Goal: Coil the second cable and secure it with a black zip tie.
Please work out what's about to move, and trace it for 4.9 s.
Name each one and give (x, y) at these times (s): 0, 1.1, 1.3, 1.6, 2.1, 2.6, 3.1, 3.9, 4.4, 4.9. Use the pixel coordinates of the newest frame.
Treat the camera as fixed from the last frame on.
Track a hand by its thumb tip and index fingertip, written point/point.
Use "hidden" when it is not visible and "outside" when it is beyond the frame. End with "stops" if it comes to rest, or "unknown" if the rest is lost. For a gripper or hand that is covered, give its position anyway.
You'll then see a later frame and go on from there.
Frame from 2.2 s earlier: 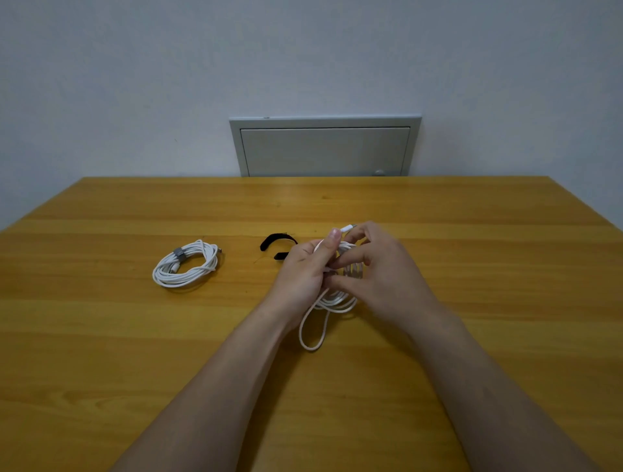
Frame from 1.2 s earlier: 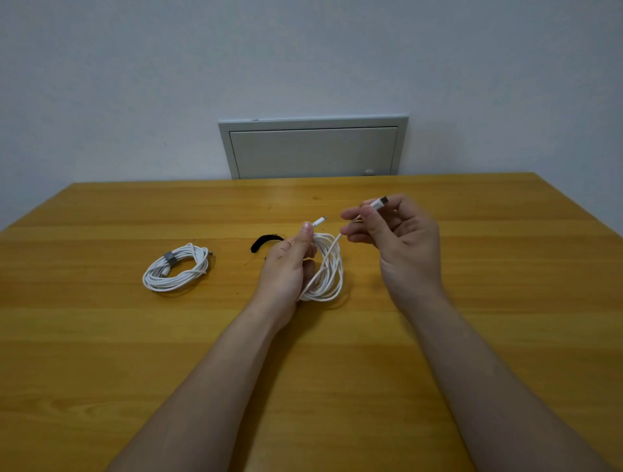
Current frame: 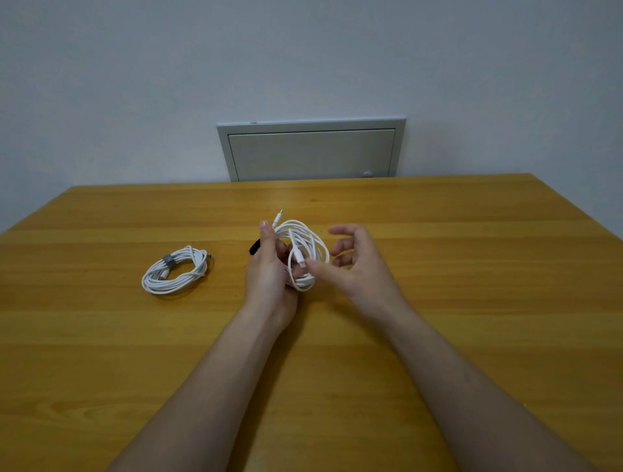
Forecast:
white charging cable: (302, 254) (301, 249) (299, 251) (304, 253) (286, 249) (278, 246) (314, 255) (326, 264) (320, 266) (321, 266)
left hand: (267, 222)/(296, 240) (264, 215)/(278, 246) (265, 214)/(278, 245) (273, 214)/(285, 246) (253, 213)/(275, 231) (239, 216)/(257, 242) (282, 216)/(294, 250) (303, 217)/(339, 244) (304, 218)/(331, 250) (304, 218)/(326, 245)
right hand: (299, 268)/(328, 231) (346, 255)/(344, 253) (360, 242)/(349, 238) (351, 243)/(344, 227) (427, 230)/(416, 216) (461, 219)/(455, 215) (355, 246)/(345, 244) (328, 250)/(323, 248) (337, 246)/(331, 241) (340, 269)/(329, 252)

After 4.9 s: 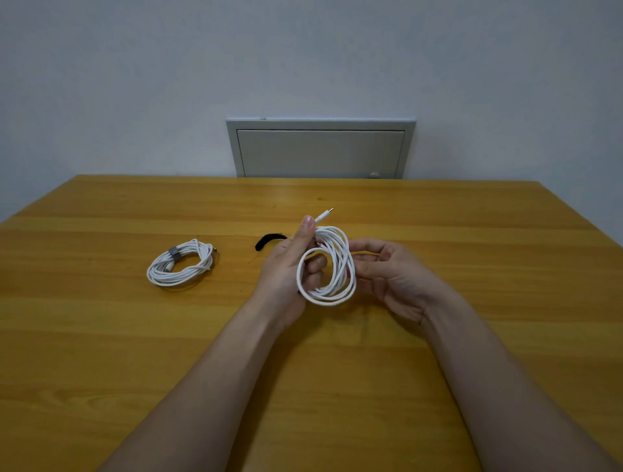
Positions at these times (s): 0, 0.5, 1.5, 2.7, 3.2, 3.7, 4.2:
white charging cable: (329, 265) (307, 253) (299, 234) (341, 259) (351, 270) stops
left hand: (314, 216)/(336, 244) (286, 210)/(294, 238) (282, 201)/(299, 230) (313, 222)/(331, 246) (360, 243)/(365, 259) (356, 247)/(332, 255) (354, 254)/(335, 251)
right hand: (349, 269)/(337, 251) (430, 234)/(448, 229) (317, 242)/(342, 285) (384, 243)/(378, 248) (365, 239)/(359, 248) (361, 237)/(364, 257) (336, 236)/(340, 259)

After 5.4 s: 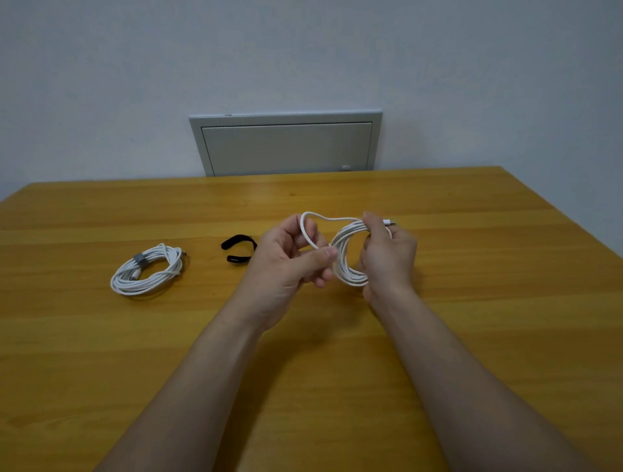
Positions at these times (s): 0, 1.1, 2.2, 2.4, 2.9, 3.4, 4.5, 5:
white charging cable: (356, 252) (351, 246) (359, 244) (353, 245) (338, 249) (334, 247) (316, 246) (322, 236)
left hand: (334, 254)/(311, 242) (319, 244)/(320, 272) (337, 274)/(325, 276) (351, 268)/(353, 256) (339, 265)/(338, 269) (336, 250)/(304, 229) (326, 263)/(312, 254) (320, 247)/(321, 244)
right hand: (363, 212)/(367, 242) (362, 207)/(356, 216) (375, 210)/(372, 221) (367, 212)/(353, 218) (347, 218)/(332, 225) (350, 212)/(339, 216) (333, 215)/(320, 231) (341, 217)/(328, 233)

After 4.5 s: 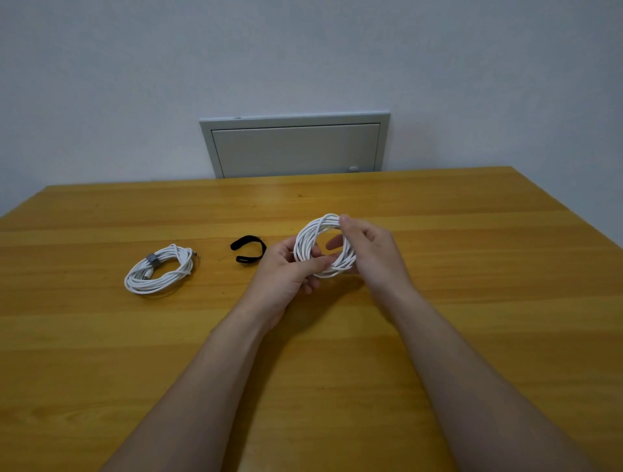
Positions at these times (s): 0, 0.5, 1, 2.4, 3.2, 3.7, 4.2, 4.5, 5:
white charging cable: (324, 246) (330, 237) (319, 243) (328, 236) (331, 226) (335, 224) (328, 233) stops
black hook-and-loop cable tie: (249, 248) (249, 248) (249, 248) (249, 248) (289, 253) (284, 260) (278, 228) (276, 232) (266, 245)
left hand: (334, 263)/(320, 255) (328, 247)/(328, 244) (312, 254)/(315, 251) (278, 224)/(262, 231) (298, 260)/(306, 241) (297, 260)/(301, 239) (273, 225)/(275, 205) (278, 228)/(281, 215) (275, 231)/(276, 214)
right hand: (340, 216)/(328, 232) (349, 218)/(336, 234) (337, 221)/(324, 231) (350, 219)/(341, 242) (353, 217)/(335, 232) (357, 216)/(339, 229) (352, 221)/(337, 241) (348, 219)/(336, 237) (352, 217)/(339, 234)

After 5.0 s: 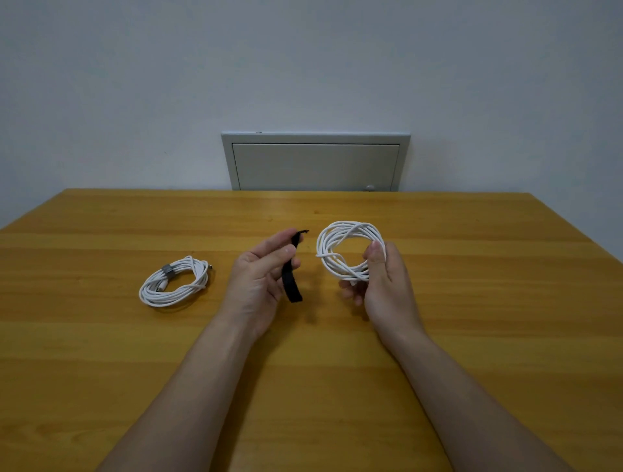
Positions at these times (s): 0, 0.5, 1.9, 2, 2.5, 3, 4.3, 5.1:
white charging cable: (350, 251) (341, 254) (341, 258) (339, 258) (340, 259) (340, 259) (355, 255) (358, 252)
black hook-and-loop cable tie: (290, 267) (311, 290) (312, 257) (305, 257) (317, 269) (332, 271) (337, 279) (341, 287)
left hand: (296, 251)/(297, 233) (334, 261)/(343, 259) (322, 258)/(295, 242) (324, 256)/(304, 235) (334, 267)/(322, 269) (328, 262)/(319, 275) (338, 270)/(351, 288) (351, 291)/(357, 289)
right hand: (376, 241)/(362, 258) (362, 245)/(347, 261) (352, 245)/(362, 264) (349, 245)/(360, 263) (350, 247)/(362, 263) (356, 246)/(358, 264) (376, 243)/(372, 257) (380, 242)/(374, 252)

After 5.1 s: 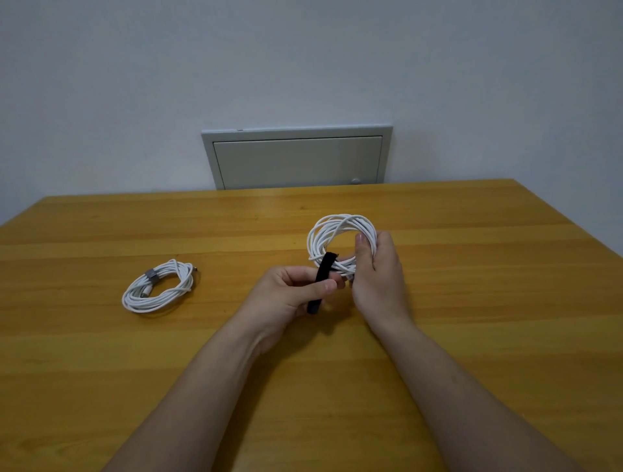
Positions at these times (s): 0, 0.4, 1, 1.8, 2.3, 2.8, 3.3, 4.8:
white charging cable: (342, 245) (342, 247) (337, 241) (338, 236) (340, 236) (339, 235) (345, 232) (319, 252)
black hook-and-loop cable tie: (321, 281) (329, 284) (320, 273) (311, 268) (315, 263) (312, 266) (311, 261) (301, 259)
left hand: (335, 285)/(341, 283) (339, 272)/(339, 287) (329, 270)/(326, 283) (320, 262)/(314, 271) (317, 266)/(311, 281) (316, 265)/(318, 265) (314, 260)/(306, 274) (317, 257)/(312, 257)
right hand: (363, 234)/(357, 245) (361, 234)/(360, 248) (344, 233)/(346, 247) (322, 250)/(339, 235) (326, 249)/(344, 241) (325, 248)/(344, 243) (331, 241)/(345, 240) (327, 252)/(325, 247)

